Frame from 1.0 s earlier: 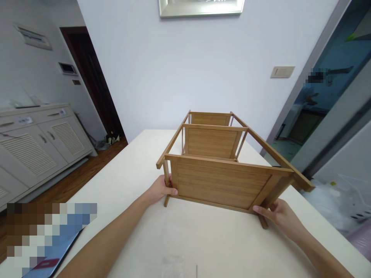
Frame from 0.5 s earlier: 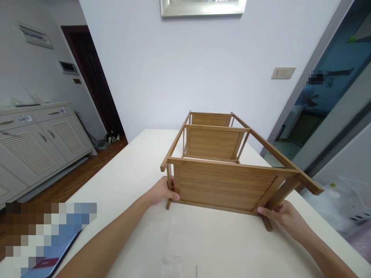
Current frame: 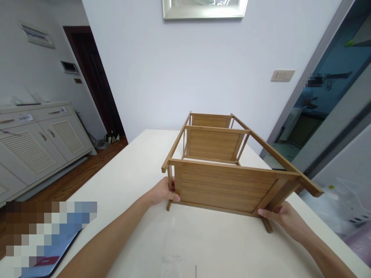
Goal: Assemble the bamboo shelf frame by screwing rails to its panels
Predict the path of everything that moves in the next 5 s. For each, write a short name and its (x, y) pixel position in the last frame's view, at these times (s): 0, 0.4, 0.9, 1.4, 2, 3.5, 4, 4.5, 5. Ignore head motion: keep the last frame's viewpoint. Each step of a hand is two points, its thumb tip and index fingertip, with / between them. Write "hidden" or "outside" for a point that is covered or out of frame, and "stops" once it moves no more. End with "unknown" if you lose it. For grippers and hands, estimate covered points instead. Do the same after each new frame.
bamboo shelf frame with panels: (221, 168) (222, 167) (221, 167) (220, 169) (219, 173) (220, 179) (219, 181) (223, 183) (223, 184)
right hand: (257, 208)/(258, 207) (259, 208)/(256, 203) (253, 205)/(250, 202) (258, 211)/(256, 207) (263, 217)/(258, 212) (266, 224)/(268, 221) (266, 224)/(267, 219) (268, 231)/(266, 218) (268, 232)/(263, 215)

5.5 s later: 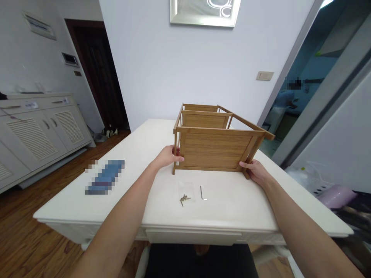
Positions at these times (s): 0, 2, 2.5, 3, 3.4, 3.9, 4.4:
small brass screw: hidden hidden hidden hidden hidden (190, 187) (189, 179)
left hand: (184, 160)/(181, 153) (187, 178)/(183, 178) (187, 204)/(189, 198) (192, 189)/(194, 185) (189, 183)/(192, 185) (189, 186)/(193, 189) (188, 179)/(191, 182)

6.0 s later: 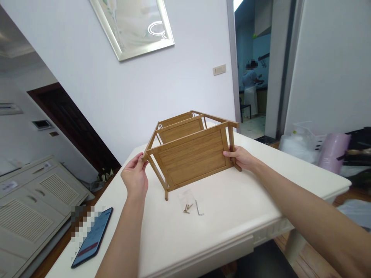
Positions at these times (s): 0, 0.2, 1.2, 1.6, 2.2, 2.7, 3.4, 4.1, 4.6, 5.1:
bamboo shelf frame with panels: (188, 145) (188, 145) (189, 144) (188, 146) (188, 145) (189, 144) (180, 147) (183, 146) stops
right hand: (223, 154)/(225, 150) (223, 154)/(225, 151) (223, 154)/(224, 150) (230, 145)/(237, 144) (158, 144)/(166, 146) (162, 144)/(171, 148) stops

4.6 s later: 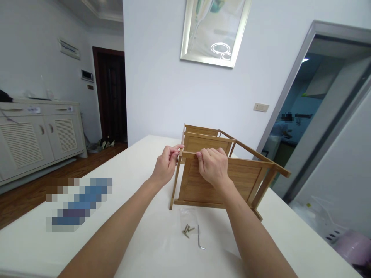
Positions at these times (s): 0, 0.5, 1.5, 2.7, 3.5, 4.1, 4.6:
small brass screw: (179, 152) (177, 153) (178, 154) (173, 152) (173, 152) stops
left hand: (177, 151)/(177, 154) (175, 152)/(174, 147) (178, 151)/(177, 154) (172, 152)/(172, 149) (173, 151)/(172, 149) (171, 150)/(171, 151) (170, 149)/(171, 147)
right hand: (199, 152)/(203, 160) (198, 153)/(202, 160) (265, 182)/(266, 184) (241, 193)/(242, 188) stops

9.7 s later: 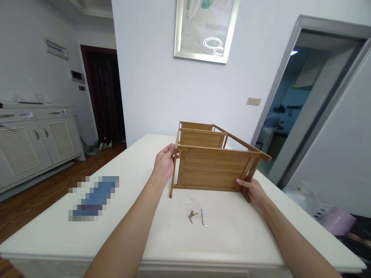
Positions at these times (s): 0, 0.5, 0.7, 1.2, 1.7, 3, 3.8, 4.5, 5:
small brass screw: hidden hidden hidden hidden hidden (195, 213) (195, 212) (207, 189) (238, 175)
left hand: (176, 144)/(175, 146) (175, 144)/(174, 146) (176, 144)/(175, 147) (174, 152)/(174, 147) (187, 174)/(183, 167) (187, 174)/(184, 167) (187, 174)/(185, 167) (187, 174)/(184, 168) (186, 170)/(184, 161)
right hand: (236, 180)/(237, 175) (236, 180)/(237, 175) (237, 180)/(236, 174) (237, 181)/(236, 175) (238, 177)/(239, 172) (198, 212)/(196, 216) (196, 213)/(195, 214) (209, 191)/(203, 188) (238, 176)/(236, 176)

